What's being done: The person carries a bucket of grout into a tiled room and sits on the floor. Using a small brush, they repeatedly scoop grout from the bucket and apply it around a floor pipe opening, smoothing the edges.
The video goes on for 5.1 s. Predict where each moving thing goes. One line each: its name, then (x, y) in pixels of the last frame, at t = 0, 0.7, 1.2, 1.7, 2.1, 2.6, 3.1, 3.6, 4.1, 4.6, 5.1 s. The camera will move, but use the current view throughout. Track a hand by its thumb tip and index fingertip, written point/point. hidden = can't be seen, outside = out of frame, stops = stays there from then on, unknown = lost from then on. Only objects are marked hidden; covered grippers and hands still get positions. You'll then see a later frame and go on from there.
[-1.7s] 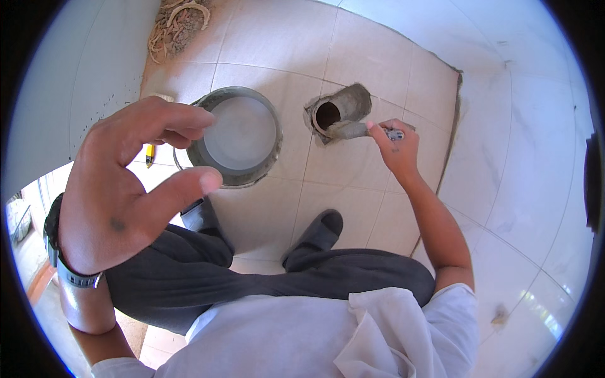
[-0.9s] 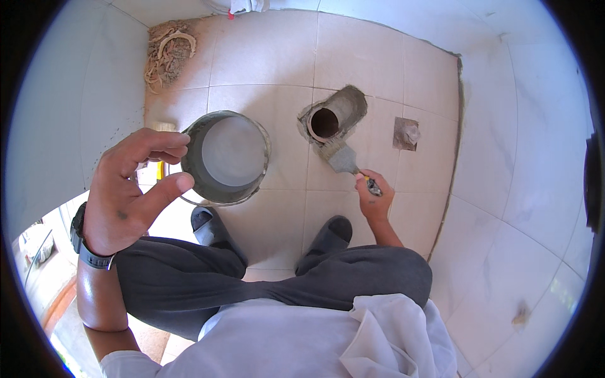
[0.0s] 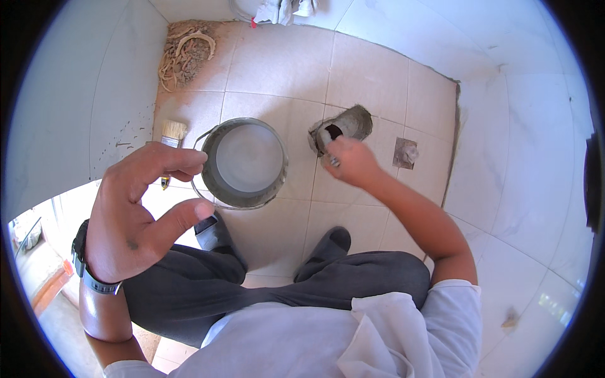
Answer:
grout-covered paintbrush: (328, 146) (331, 153) (318, 153) (261, 156) (249, 150) (263, 150) (269, 138) (269, 142) (330, 107) (340, 116) (347, 107)
left hand: (212, 210)/(196, 162) (206, 214)/(190, 162) (199, 192)/(188, 150) (188, 140)/(182, 128) (189, 137)/(180, 130) (195, 149)/(179, 126) (201, 145)/(185, 116) (192, 124)/(177, 111) (193, 126)/(179, 113) (192, 139)/(178, 125) (193, 139)/(183, 127)
right hand: (327, 160)/(332, 154) (334, 162)/(336, 157) (315, 164)/(319, 155) (266, 159)/(268, 153) (250, 152)/(253, 144) (272, 107)/(288, 131) (308, 85)/(309, 118) (308, 94)/(311, 120) (376, 81)/(365, 104) (358, 92)/(361, 109) (367, 87)/(369, 105)

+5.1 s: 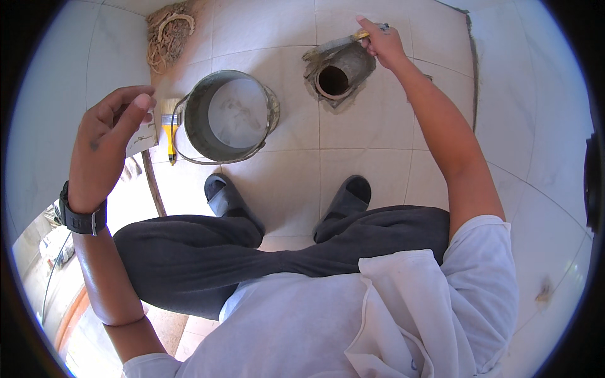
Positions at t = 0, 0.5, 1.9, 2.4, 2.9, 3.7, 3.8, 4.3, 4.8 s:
grout-covered paintbrush: (340, 43) (346, 39) (330, 68) (351, 93) (321, 95) (324, 94) (330, 96) (339, 96) (343, 98)
left hand: (146, 98)/(148, 93) (145, 103)/(148, 98) (147, 108)/(153, 100) (156, 103)/(156, 93) (149, 128)/(153, 105) (149, 129)/(149, 109) (150, 130)/(149, 108) (157, 124)/(159, 104) (162, 121)/(164, 100)
right hand: (357, 19)/(365, 38) (364, 16)/(370, 34) (344, 45)/(353, 66) (367, 101)/(369, 92) (323, 101)/(328, 94) (326, 99)/(329, 92) (337, 97)/(339, 90) (354, 114)/(349, 101) (354, 109)/(352, 97)

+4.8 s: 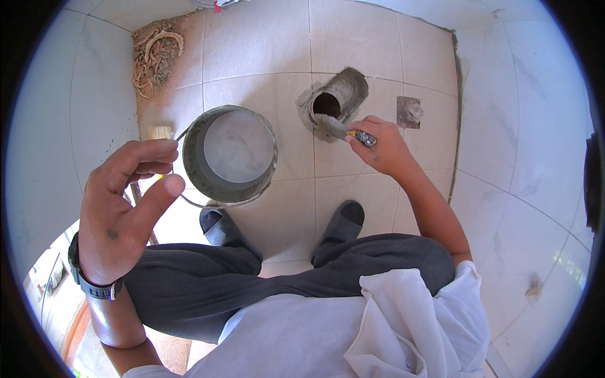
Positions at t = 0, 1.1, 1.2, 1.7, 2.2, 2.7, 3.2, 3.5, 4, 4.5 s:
grout-covered paintbrush: (342, 130) (333, 133) (333, 128) (330, 133) (331, 135) (334, 120) (340, 118) (334, 126) (333, 125) (317, 137)
left hand: (179, 181)/(171, 149) (175, 186)/(167, 153) (177, 186)/(169, 153) (178, 182)/(171, 149) (178, 186)/(170, 152) (178, 185)/(171, 154) (179, 187)/(171, 154) (178, 189)/(170, 155) (178, 194)/(170, 159) (170, 193)/(162, 160)
right hand: (353, 142)/(351, 130) (338, 148)/(338, 136) (339, 144)/(340, 131) (337, 139)/(338, 128) (338, 143)/(341, 134) (344, 126)/(347, 117) (351, 129)/(351, 120) (342, 132)/(343, 124) (341, 130)/(342, 122) (320, 152)/(319, 141)

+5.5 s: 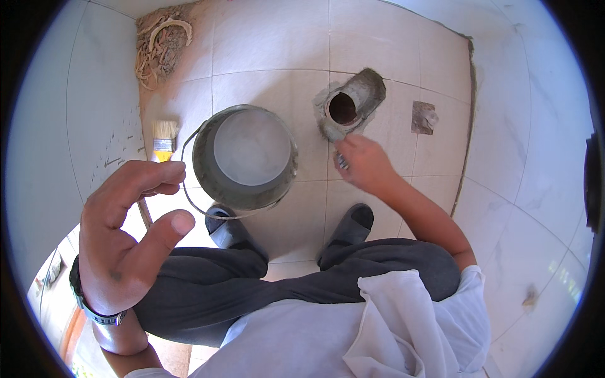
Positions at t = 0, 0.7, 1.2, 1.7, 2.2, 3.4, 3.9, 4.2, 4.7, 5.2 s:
grout-covered paintbrush: (337, 144) (411, 119) (383, 130) (394, 126) (382, 130) (315, 69) (333, 61) (311, 73) (306, 82) (355, 75)
left hand: (189, 219)/(175, 173) (194, 195)/(183, 157) (202, 187)/(195, 150) (199, 195)/(192, 149) (199, 191)/(196, 148) (160, 270)/(134, 215) (152, 266)/(134, 211) (150, 257)/(135, 209) (148, 245)/(136, 201) (152, 248)/(135, 202)
right hand: (340, 158)/(338, 145) (429, 118)/(428, 117) (397, 132)/(398, 132) (415, 130)/(413, 131) (403, 130)/(402, 131) (305, 62)/(315, 58) (325, 53)/(333, 49) (306, 71)/(312, 63) (303, 90)/(310, 79) (347, 64)/(360, 65)

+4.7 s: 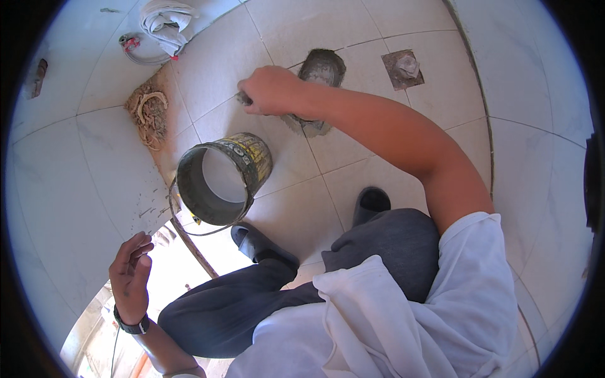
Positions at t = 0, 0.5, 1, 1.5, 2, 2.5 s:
grout-covered paintbrush: (248, 99) (277, 72) (319, 43) (314, 39) (350, 20) (413, 14)
left hand: (147, 257)/(142, 234) (148, 259)/(141, 235) (148, 261)/(142, 236) (148, 252)/(143, 231) (185, 226)/(176, 215) (187, 218)/(204, 210)
right hand: (247, 108)/(252, 94) (258, 70)/(281, 59) (307, 28)/(329, 29) (308, 34)/(321, 32) (369, 2)/(374, 7) (470, 9)/(465, 12)

